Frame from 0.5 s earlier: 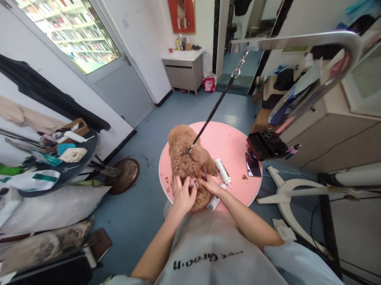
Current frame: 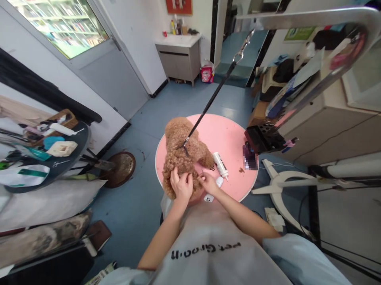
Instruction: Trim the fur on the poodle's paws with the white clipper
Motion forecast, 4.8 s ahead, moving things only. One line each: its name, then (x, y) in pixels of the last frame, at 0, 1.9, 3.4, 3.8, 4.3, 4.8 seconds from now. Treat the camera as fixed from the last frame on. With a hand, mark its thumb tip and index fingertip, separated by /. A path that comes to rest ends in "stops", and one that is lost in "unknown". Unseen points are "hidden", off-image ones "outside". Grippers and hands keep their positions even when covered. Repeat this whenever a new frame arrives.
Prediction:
white squeeze bottle with nozzle: (220, 165) (220, 167) (215, 157) stops
right hand: (199, 174)/(200, 171) (206, 173)/(208, 170) (204, 185)/(191, 192) (200, 193)/(192, 191) (198, 191)/(191, 190) (194, 198)/(189, 191)

